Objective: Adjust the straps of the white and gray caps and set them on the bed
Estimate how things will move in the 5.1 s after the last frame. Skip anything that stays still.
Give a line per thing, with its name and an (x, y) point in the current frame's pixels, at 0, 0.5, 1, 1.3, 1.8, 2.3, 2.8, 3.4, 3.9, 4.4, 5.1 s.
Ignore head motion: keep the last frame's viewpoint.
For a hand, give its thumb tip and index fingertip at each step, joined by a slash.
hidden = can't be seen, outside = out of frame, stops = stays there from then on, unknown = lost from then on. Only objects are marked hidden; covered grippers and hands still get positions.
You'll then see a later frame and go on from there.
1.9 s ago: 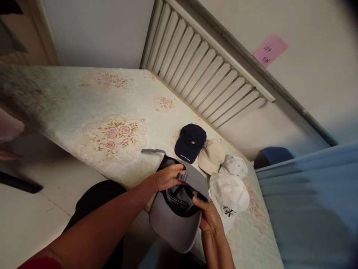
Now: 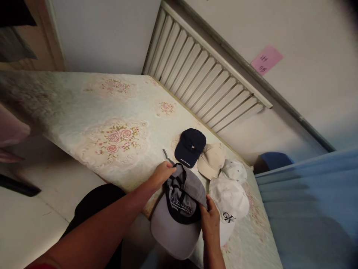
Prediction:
left hand: (176, 170)/(174, 168) (174, 172)/(180, 166) (182, 170)/(182, 165) (181, 170)/(182, 165) (181, 170)/(182, 164) (181, 170)/(182, 164) (181, 170)/(182, 163) (181, 170)/(182, 164) (181, 171)/(182, 164) (182, 171)/(182, 165) (178, 166)/(176, 163)
right hand: (201, 202)/(202, 192) (202, 200)/(201, 194) (201, 202)/(201, 197) (200, 203)/(201, 198) (197, 207)/(198, 199) (195, 205)/(196, 199) (195, 205)/(196, 198) (194, 204)/(196, 199) (196, 202)/(201, 197) (197, 202)/(204, 195) (207, 215)/(207, 213)

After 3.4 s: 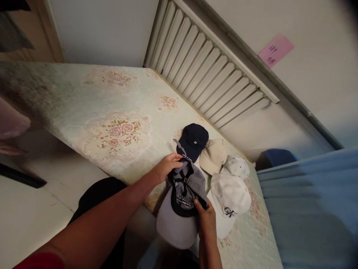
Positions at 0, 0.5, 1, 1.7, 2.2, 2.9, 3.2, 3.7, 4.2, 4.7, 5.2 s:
gray baseball cap: (182, 199) (182, 199) (182, 199) (183, 198) (184, 202) (189, 205) (185, 198) (183, 193) (179, 192) (191, 210) (195, 248)
left hand: (183, 165)/(184, 159) (183, 166)/(184, 159) (184, 166)/(184, 159) (180, 161)/(178, 157) (168, 173)/(163, 169) (200, 242)/(203, 231) (206, 247)/(203, 231) (204, 234)/(201, 215) (198, 231)/(200, 203) (195, 255)/(203, 201) outside/(217, 264)
right hand: (195, 199)/(198, 194) (197, 197)/(202, 192) (199, 197)/(206, 190) (209, 210)/(208, 207) (209, 235)/(206, 230) (212, 245)/(206, 238) (211, 245)/(206, 237) (212, 246)/(207, 238) (213, 246)/(207, 237) (212, 244)/(206, 235) (233, 263)/(221, 245)

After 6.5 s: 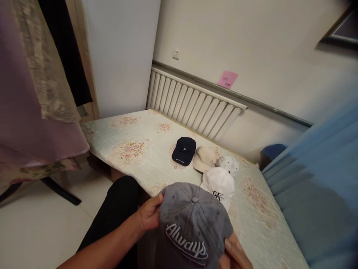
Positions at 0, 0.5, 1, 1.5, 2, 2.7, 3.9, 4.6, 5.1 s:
gray baseball cap: (192, 228) (194, 232) (195, 236) (187, 176) (178, 191) (177, 194) (175, 194) stops
left hand: (165, 196)/(176, 200) (170, 203)/(179, 195) (166, 200)/(177, 199) (179, 158)/(178, 159) (173, 190)/(171, 190) (177, 191)/(176, 192) (183, 200)/(179, 194) (175, 199)/(177, 194) (174, 200)/(175, 194)

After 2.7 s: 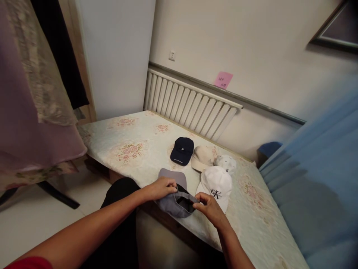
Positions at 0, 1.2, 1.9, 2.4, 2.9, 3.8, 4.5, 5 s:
left hand: (176, 191)/(174, 192) (181, 199)/(178, 193) (174, 199)/(175, 194) (173, 200)/(174, 194) (176, 201)/(176, 195) (176, 203)/(177, 196) (177, 205)/(176, 202) (174, 203)/(173, 200)
right hand: (194, 205)/(195, 205) (181, 193)/(186, 193) (182, 193)/(183, 194) (181, 195)/(180, 200) (178, 197)/(178, 202) (178, 201)/(178, 196) (176, 199)/(176, 196) (177, 196)/(174, 190)

